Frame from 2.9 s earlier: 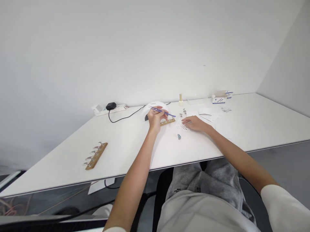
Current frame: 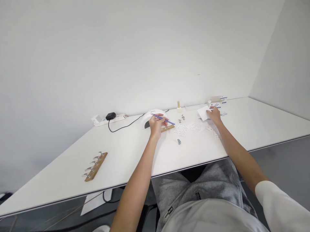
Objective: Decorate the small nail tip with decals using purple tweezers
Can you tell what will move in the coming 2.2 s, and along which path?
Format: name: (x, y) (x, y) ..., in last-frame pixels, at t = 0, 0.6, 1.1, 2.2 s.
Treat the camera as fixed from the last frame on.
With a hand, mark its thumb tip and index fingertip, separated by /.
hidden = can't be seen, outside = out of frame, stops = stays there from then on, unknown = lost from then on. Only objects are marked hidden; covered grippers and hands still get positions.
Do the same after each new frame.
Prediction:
purple tweezers: (164, 120) (164, 119) (163, 122) (175, 122)
white nail decal sheet: (204, 113) (197, 126) (192, 120) (186, 119)
left hand: (165, 118)/(162, 115) (165, 119)/(163, 115) (163, 116)/(164, 115) (177, 123)/(176, 126)
right hand: (207, 110)/(210, 107) (190, 130)/(194, 121) (191, 115)/(195, 118) (184, 119)/(185, 119)

